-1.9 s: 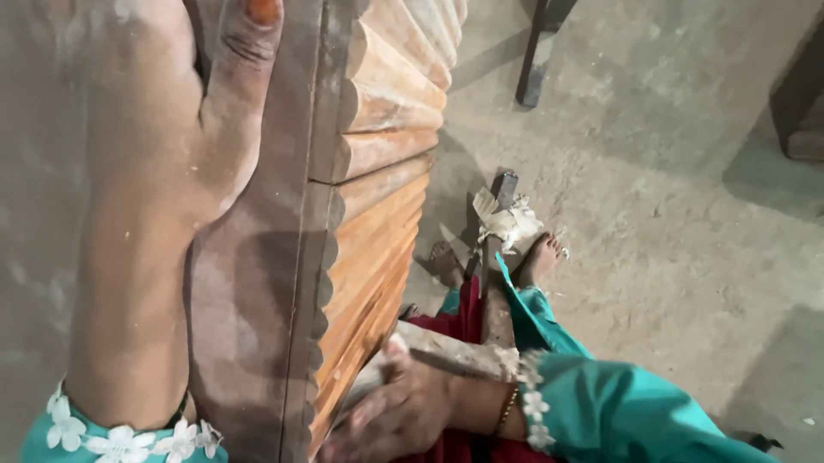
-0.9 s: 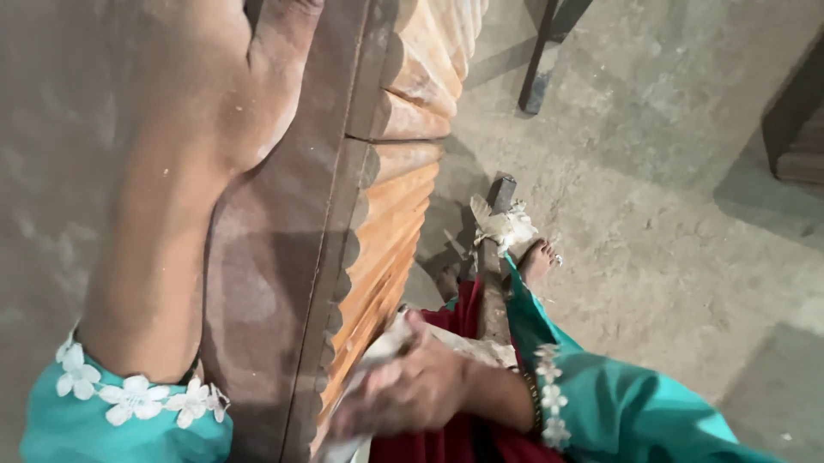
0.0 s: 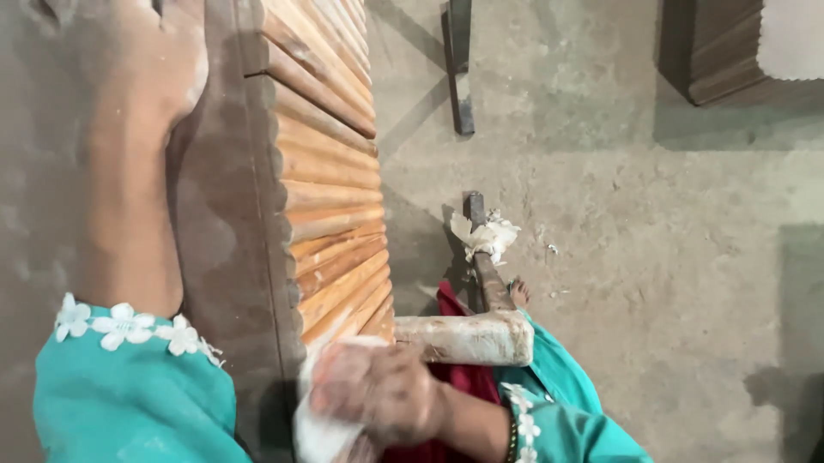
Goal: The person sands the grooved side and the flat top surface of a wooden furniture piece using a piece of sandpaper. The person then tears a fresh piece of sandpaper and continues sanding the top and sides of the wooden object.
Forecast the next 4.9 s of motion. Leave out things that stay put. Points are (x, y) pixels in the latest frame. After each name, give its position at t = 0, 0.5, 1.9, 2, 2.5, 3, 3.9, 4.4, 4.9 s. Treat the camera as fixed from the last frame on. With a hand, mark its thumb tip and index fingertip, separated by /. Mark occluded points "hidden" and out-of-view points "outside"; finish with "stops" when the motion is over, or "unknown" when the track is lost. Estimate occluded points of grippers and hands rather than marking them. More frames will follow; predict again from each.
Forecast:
folded sandpaper sheet: (328, 405) (313, 365) (449, 298) (471, 286) (469, 291) (467, 295) (398, 360) (267, 448) (334, 378)
left hand: outside outside (175, 4)/(146, 1) (188, 5)/(157, 2) outside outside outside outside outside
right hand: (352, 417)/(326, 412) (340, 432)/(305, 436) (472, 275)/(453, 259) (501, 269)/(477, 249) (475, 285)/(480, 276) (472, 301)/(480, 306) (404, 337)/(406, 326) outside (339, 398)/(316, 398)

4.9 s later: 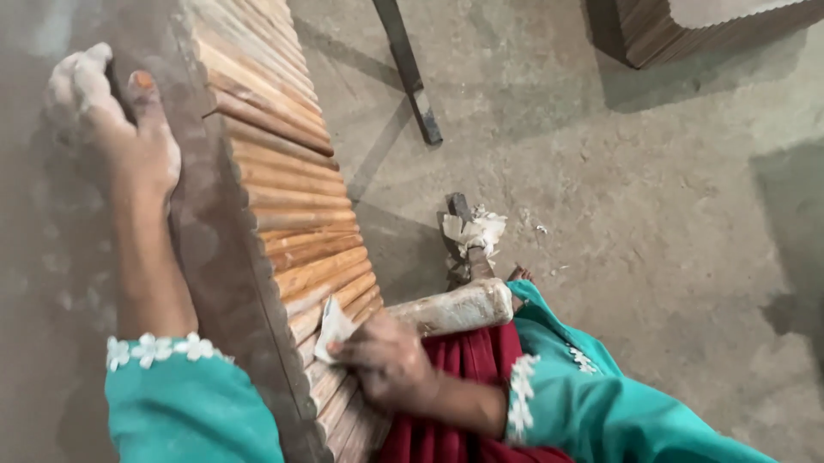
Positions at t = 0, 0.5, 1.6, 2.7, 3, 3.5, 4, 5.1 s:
folded sandpaper sheet: (335, 332) (313, 366) (316, 362) (578, 286) (603, 325) (652, 351) (668, 339) (419, 358)
left hand: (147, 77)/(102, 52) (134, 73)/(90, 55) (110, 95)/(63, 65) (226, 102)/(177, 48) outside/(357, 389) (373, 452)/(379, 381) (370, 334)/(371, 273) (231, 135)/(157, 79)
right hand: (344, 348)/(322, 347) (328, 401)/(314, 386) (308, 391)/(310, 392) (598, 258)/(596, 231) (625, 302)/(611, 285) (677, 328)/(667, 308) (699, 314)/(692, 294) (402, 358)/(394, 344)

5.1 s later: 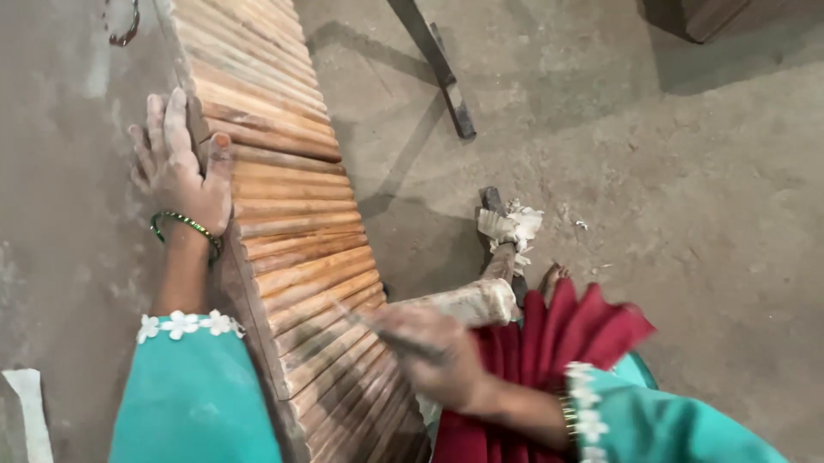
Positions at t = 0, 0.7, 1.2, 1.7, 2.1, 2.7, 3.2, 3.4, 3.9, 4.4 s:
folded sandpaper sheet: (393, 337) (330, 371) (340, 392) (332, 384) (331, 385) (348, 369) (350, 367) (350, 371) (330, 361) (337, 355)
left hand: (233, 138)/(177, 95) (221, 172)/(156, 134) (209, 203)/(149, 160) (201, 194)/(169, 177) (200, 176)/(190, 197) (198, 204)/(185, 194) (196, 202)/(185, 199) (201, 198)/(180, 196) (199, 198)/(172, 190) (206, 201)/(173, 188)
right hand: (379, 337)/(366, 322) (338, 426)/(312, 419) (336, 448)/(309, 449) (356, 422)/(333, 420) (355, 426)/(339, 429) (354, 441)/(326, 441) (363, 429)/(334, 429) (352, 420)/(320, 420) (335, 388)/(313, 378) (335, 371)/(316, 367)

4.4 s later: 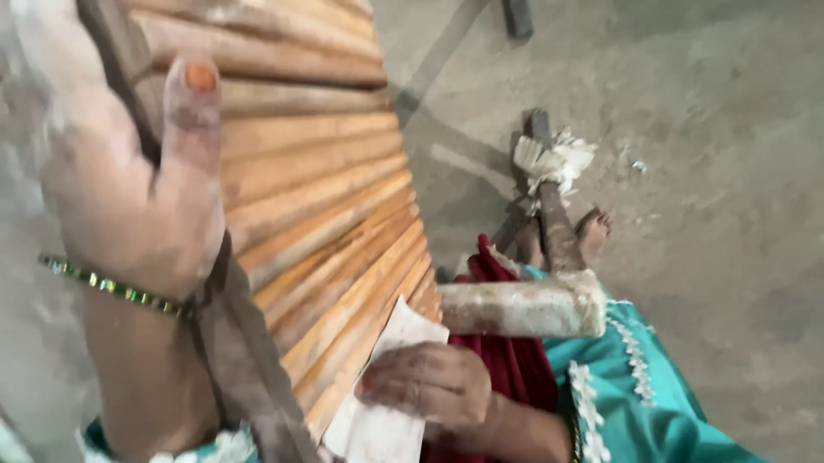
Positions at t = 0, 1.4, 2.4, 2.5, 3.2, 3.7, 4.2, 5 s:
folded sandpaper sheet: (386, 386) (367, 388) (393, 377) (392, 380) (313, 439) (473, 210) outside outside
left hand: (201, 91)/(118, 40) (197, 110)/(137, 71) (226, 119)/(91, 6) (225, 110)/outside (199, 122)/(120, 21) unknown
right hand: (383, 413)/(352, 402) (356, 458)/(327, 447) (395, 410)/(370, 387) (396, 419)/(372, 397) (349, 422)/(331, 416) (462, 234)/(474, 166) (369, 406)/(376, 355) (377, 443)/(385, 359)

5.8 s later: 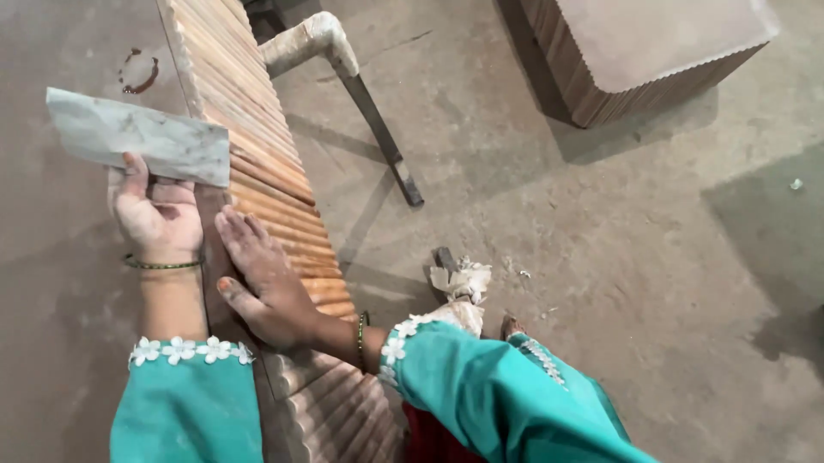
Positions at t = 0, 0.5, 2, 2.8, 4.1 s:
folded sandpaper sheet: (139, 138) (129, 161) (393, 220) (391, 223) (396, 235)
left hand: (129, 157)/(123, 131) (115, 179)/(109, 158) (387, 234)/(354, 210) (354, 216)/(369, 207) (393, 217)/(323, 176)
right hand: (235, 301)/(230, 249) (387, 412)/(357, 396) (420, 243)/(410, 236) (447, 207)/(439, 183) (421, 246)/(413, 216)

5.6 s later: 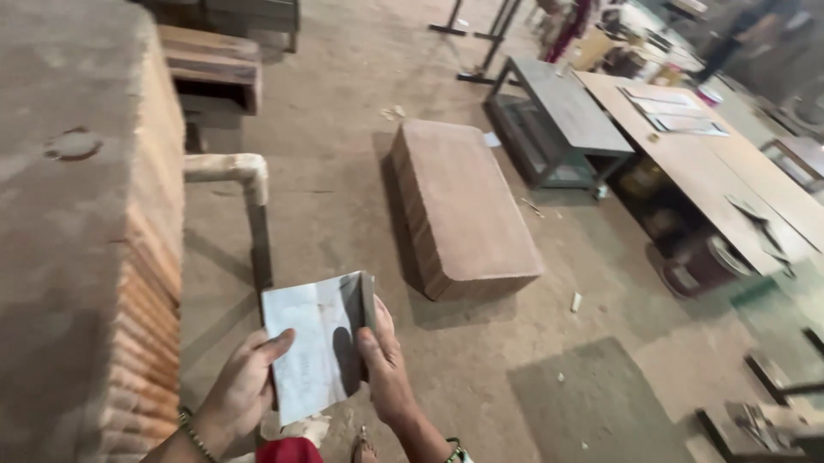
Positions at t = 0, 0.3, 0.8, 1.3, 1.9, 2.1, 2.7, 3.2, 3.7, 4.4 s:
folded sandpaper sheet: (319, 345) (317, 354) (327, 349) (332, 383) (338, 389) (327, 392) (327, 369) (302, 353) (301, 353) (314, 380)
left hand: (289, 332)/(307, 330) (293, 337)/(309, 339) (291, 332)/(311, 345) (318, 347)/(296, 302) (299, 356)/(289, 338) (289, 331)/(286, 338) (294, 320)/(302, 327) (284, 314)/(296, 318) (283, 310)/(300, 316) (292, 320)/(300, 325)
right hand: (366, 334)/(364, 297) (367, 326)/(357, 298) (354, 333)/(358, 309) (363, 347)/(346, 328) (368, 340)/(349, 326) (365, 345)/(345, 336) (349, 352)/(358, 337) (330, 376)/(316, 339) (315, 386)/(320, 335) (327, 357)/(310, 342)

